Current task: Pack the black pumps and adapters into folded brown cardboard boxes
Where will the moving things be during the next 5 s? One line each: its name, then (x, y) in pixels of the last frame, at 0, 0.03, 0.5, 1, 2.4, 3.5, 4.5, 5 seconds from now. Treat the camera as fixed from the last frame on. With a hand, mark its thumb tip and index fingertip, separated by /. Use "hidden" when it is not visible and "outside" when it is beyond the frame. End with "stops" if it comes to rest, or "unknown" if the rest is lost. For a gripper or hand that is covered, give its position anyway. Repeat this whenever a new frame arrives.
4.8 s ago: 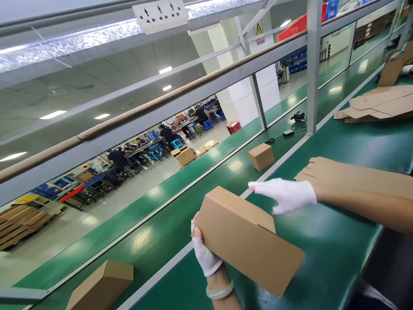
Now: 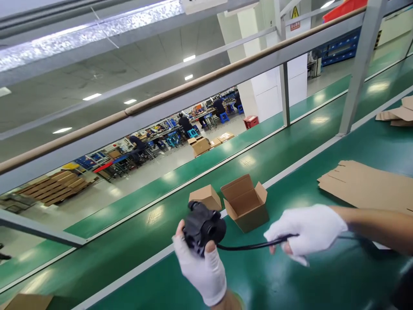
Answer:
black pump: (204, 226) (208, 224) (254, 229) (240, 228) (252, 199) stops
black power adapter with cord: hidden hidden (360, 257) (360, 257) (343, 245) (226, 186) (217, 196) (221, 190)
left hand: (208, 238)/(183, 223) (216, 235)/(191, 217) (235, 228)/(244, 203) (214, 226)/(227, 214) (337, 265)/(337, 231) (205, 183)/(208, 184) (205, 194)/(212, 194) (210, 189)/(212, 189)
right hand: (288, 255)/(272, 265) (286, 248)/(271, 258) (249, 202)/(242, 206) (252, 202)/(239, 205) (344, 237)/(357, 239) (238, 175)/(237, 176) (232, 230)/(235, 217) (232, 255)/(234, 253)

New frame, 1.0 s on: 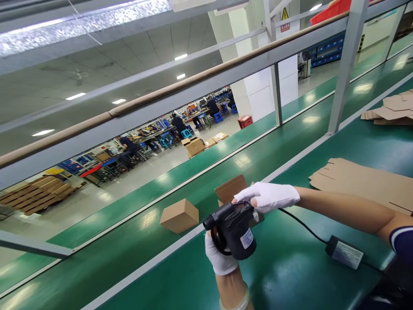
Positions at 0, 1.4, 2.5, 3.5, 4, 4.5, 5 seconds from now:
brown cardboard box: (232, 193) (232, 193) (232, 193) (232, 193) (232, 193) (245, 197) (247, 194)
black pump: (234, 230) (246, 199) (246, 199) (246, 199) (246, 199) hidden hidden
black power adapter with cord: (345, 252) (333, 241) (218, 189) (210, 198) (214, 192) (235, 194) (226, 197)
left hand: (208, 229)/(221, 216) (328, 260)/(328, 227) (197, 186)/(201, 186) (199, 196)/(206, 195) (204, 191)/(206, 191) (231, 189)/(229, 186) (221, 190)/(221, 188)
right hand: (245, 204)/(233, 207) (335, 232)/(346, 234) (232, 176)/(231, 177) (226, 232)/(230, 218) (227, 257)/(229, 254) (242, 195)/(241, 196) (241, 185)/(239, 183)

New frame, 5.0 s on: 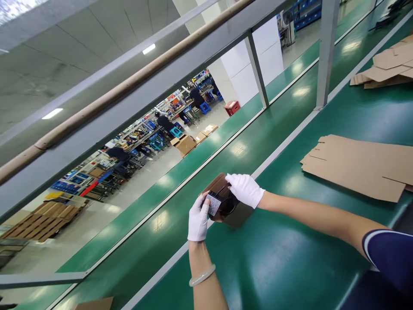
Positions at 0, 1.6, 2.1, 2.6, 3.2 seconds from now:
brown cardboard box: (230, 204) hidden (220, 198) (226, 205) (231, 215)
black power adapter with cord: (214, 205) hidden hidden (227, 204) hidden

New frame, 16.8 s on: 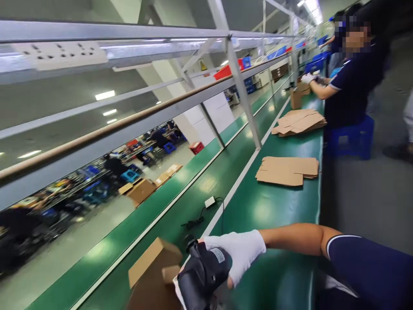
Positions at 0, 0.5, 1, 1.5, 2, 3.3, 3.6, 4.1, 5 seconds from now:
brown cardboard box: (158, 284) (158, 284) (158, 284) outside outside outside stops
black pump: (203, 274) outside outside outside outside outside outside hidden hidden
black power adapter with cord: (210, 202) (210, 202) (210, 202) (210, 202) (210, 202) (219, 288) hidden outside outside
left hand: (219, 264)/(207, 252) outside/(137, 299) outside/(165, 284) outside outside (229, 296)/(211, 292) outside outside outside
right hand: (226, 301)/(199, 262) (223, 288)/outside (173, 297)/(165, 290) outside outside (193, 228)/(196, 226) outside outside outside

